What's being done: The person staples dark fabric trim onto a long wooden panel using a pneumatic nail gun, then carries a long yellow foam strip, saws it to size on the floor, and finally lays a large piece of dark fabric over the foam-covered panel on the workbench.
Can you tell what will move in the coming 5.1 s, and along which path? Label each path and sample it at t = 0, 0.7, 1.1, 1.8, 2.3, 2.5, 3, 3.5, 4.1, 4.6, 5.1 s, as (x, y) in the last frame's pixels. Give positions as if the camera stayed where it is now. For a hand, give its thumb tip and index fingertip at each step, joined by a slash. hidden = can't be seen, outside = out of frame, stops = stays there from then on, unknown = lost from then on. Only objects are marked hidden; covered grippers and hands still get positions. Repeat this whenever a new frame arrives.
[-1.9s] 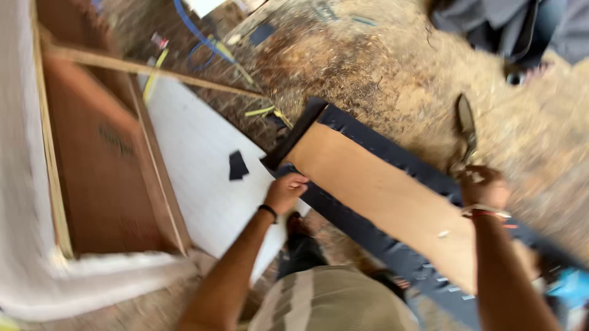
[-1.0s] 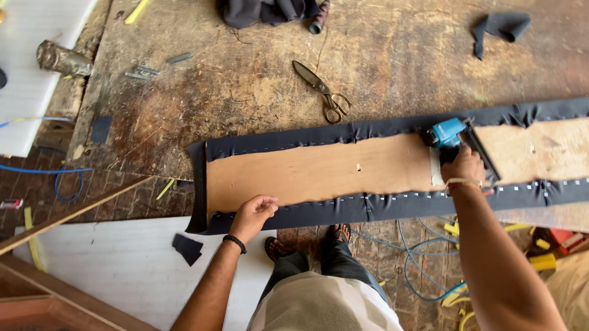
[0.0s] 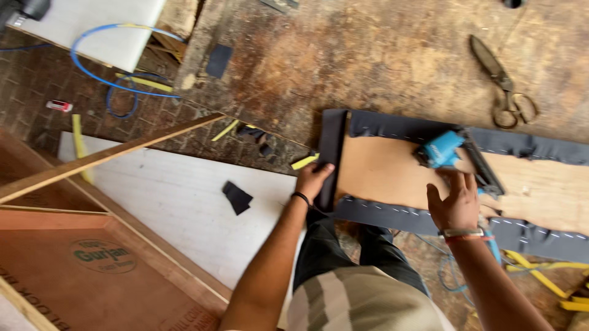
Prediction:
long wooden panel upholstered in dark fabric: (488, 186) (491, 199) (477, 207) (509, 206) (501, 202) (495, 206) (504, 221) (476, 224) (474, 218) (472, 219) (477, 219)
blue pneumatic staple gun: (456, 161) (456, 161) (456, 161) (444, 189) (362, 219) (377, 209) (462, 198) (449, 201) stops
left hand: (332, 163)/(326, 167) (308, 192)/(326, 195) (345, 201)/(352, 196) (356, 207)/(348, 179) (364, 215)/(348, 174) (364, 219)/(349, 175) (326, 178)/(326, 170) (332, 174)/(334, 167) (327, 178)/(332, 169) (326, 174)/(333, 175) (332, 168)/(341, 165)
right hand: (424, 186)/(436, 170) (331, 194)/(343, 211) (343, 199)/(354, 215) (436, 207)/(457, 178) (369, 221)/(381, 227) (387, 217)/(394, 214) (436, 211)/(460, 195) (332, 170)/(333, 162) (327, 185)/(321, 178) (335, 180)/(334, 175) (341, 173)/(350, 181)

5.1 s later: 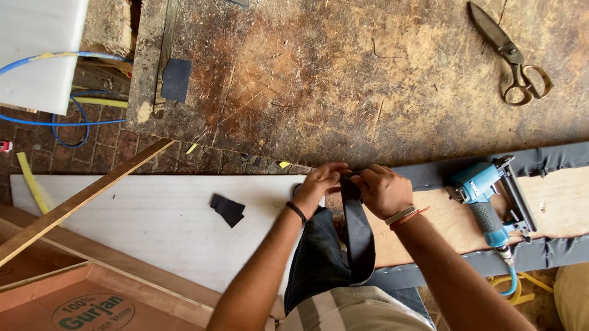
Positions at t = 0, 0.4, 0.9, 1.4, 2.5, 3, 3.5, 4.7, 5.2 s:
long wooden panel upholstered in dark fabric: (515, 211) (511, 215) (521, 212) (508, 210) (548, 195) (530, 197) (517, 190) (519, 160) (469, 138)
blue pneumatic staple gun: (488, 198) (488, 198) (488, 198) (488, 198) (425, 167) (382, 156) (374, 170) (449, 143) (449, 143)
left hand: (341, 172)/(348, 166) (344, 170)/(367, 169) (334, 182)/(352, 176) (341, 177)/(346, 176) (359, 144)/(344, 150) (360, 138)/(347, 144) (369, 181)/(341, 154) (323, 188)/(334, 172) (337, 174)/(343, 169)
right hand: (352, 177)/(364, 184) (360, 178)/(367, 183) (359, 177)/(360, 178) (353, 187)/(358, 177) (417, 177)/(426, 170) (386, 165)/(399, 170) (381, 180)/(397, 183) (366, 179)/(341, 166) (325, 164)/(323, 164)

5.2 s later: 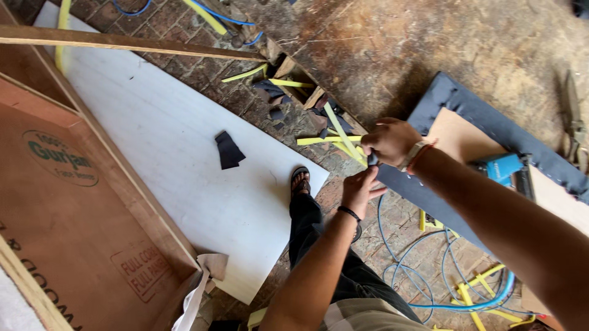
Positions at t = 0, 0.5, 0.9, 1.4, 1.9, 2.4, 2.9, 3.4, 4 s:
long wooden panel upholstered in dark fabric: (515, 193) (523, 204) (528, 214) (530, 209) (531, 211) (537, 214) (528, 210) (524, 232) (547, 237)
blue pneumatic staple gun: (504, 173) (504, 173) (504, 173) (504, 173) (511, 182) (467, 191) (414, 184) (452, 207) (441, 191)
left hand: (373, 168)/(376, 169) (385, 176)/(377, 155) (382, 173)/(384, 157) (362, 158)/(389, 163) (385, 174)/(384, 170) (387, 172)/(386, 165) (389, 170)/(387, 164) (372, 172)/(388, 176) (390, 198)/(378, 159)
right hand: (368, 152)/(367, 152) (386, 162)/(376, 163) (400, 182)/(399, 187) (393, 173)/(398, 192) (467, 188)/(475, 180) (449, 210)/(457, 201) (424, 202)/(428, 197) (451, 229)/(451, 229) (446, 214)/(448, 218)

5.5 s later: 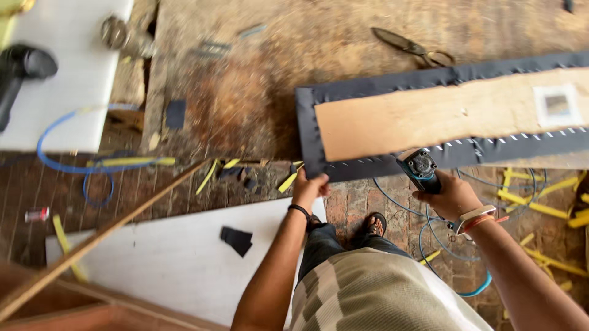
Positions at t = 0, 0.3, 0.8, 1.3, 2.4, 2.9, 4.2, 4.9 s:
long wooden panel upholstered in dark fabric: (488, 112) (532, 111) (561, 107) (561, 107) (561, 107) outside outside outside
blue pneumatic staple gun: (423, 175) (473, 205) (582, 250) outside outside outside outside outside
left hand: (326, 176)/(317, 168) (322, 163)/(308, 146) (385, 189)/(388, 184) (471, 193)/(473, 191) outside outside outside (530, 89)/(522, 61)
right hand: (415, 195)/(426, 189) (456, 224)/(467, 218) (549, 259)/(558, 256) outside outside outside outside outside

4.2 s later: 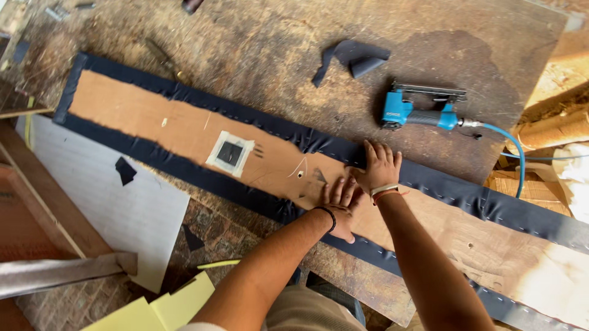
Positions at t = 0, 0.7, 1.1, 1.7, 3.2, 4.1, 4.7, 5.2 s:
long wooden panel upholstered in dark fabric: (308, 179) (308, 185) (292, 185) (260, 223) (212, 267) (253, 265) outside outside
left hand: (350, 242)/(361, 188) (278, 148)/(281, 119) (278, 155)/(282, 126) (243, 191)/(246, 162) (234, 289)/(255, 250) (258, 221)/(268, 190) (238, 301)/(240, 266) outside
right hand: (352, 166)/(369, 136) (356, 180)/(376, 148) (347, 189)/(359, 153) (333, 227)/(351, 203) (292, 297)/(289, 271) (279, 286)/(282, 286) outside outside

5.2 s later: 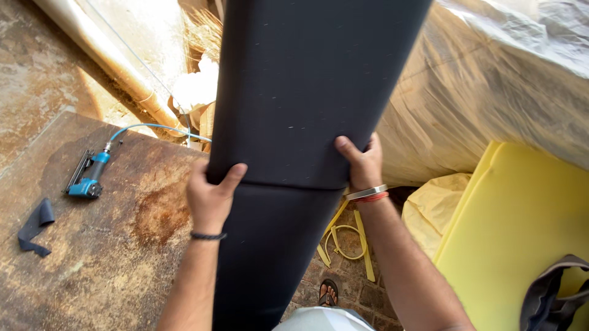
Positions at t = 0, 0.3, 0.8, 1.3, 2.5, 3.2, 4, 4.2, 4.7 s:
long wooden panel upholstered in dark fabric: (287, 152) (368, 156) (433, 176) (443, 154) (370, 202) stops
left hand: (243, 168)/(220, 171) (334, 149)/(316, 135) (400, 145)/(391, 126) (401, 140)/(401, 119) outside outside outside outside outside
right hand: (340, 137)/(349, 124) (431, 151)/(453, 137) (493, 179)/(519, 171) (478, 165)/(498, 167) outside unknown

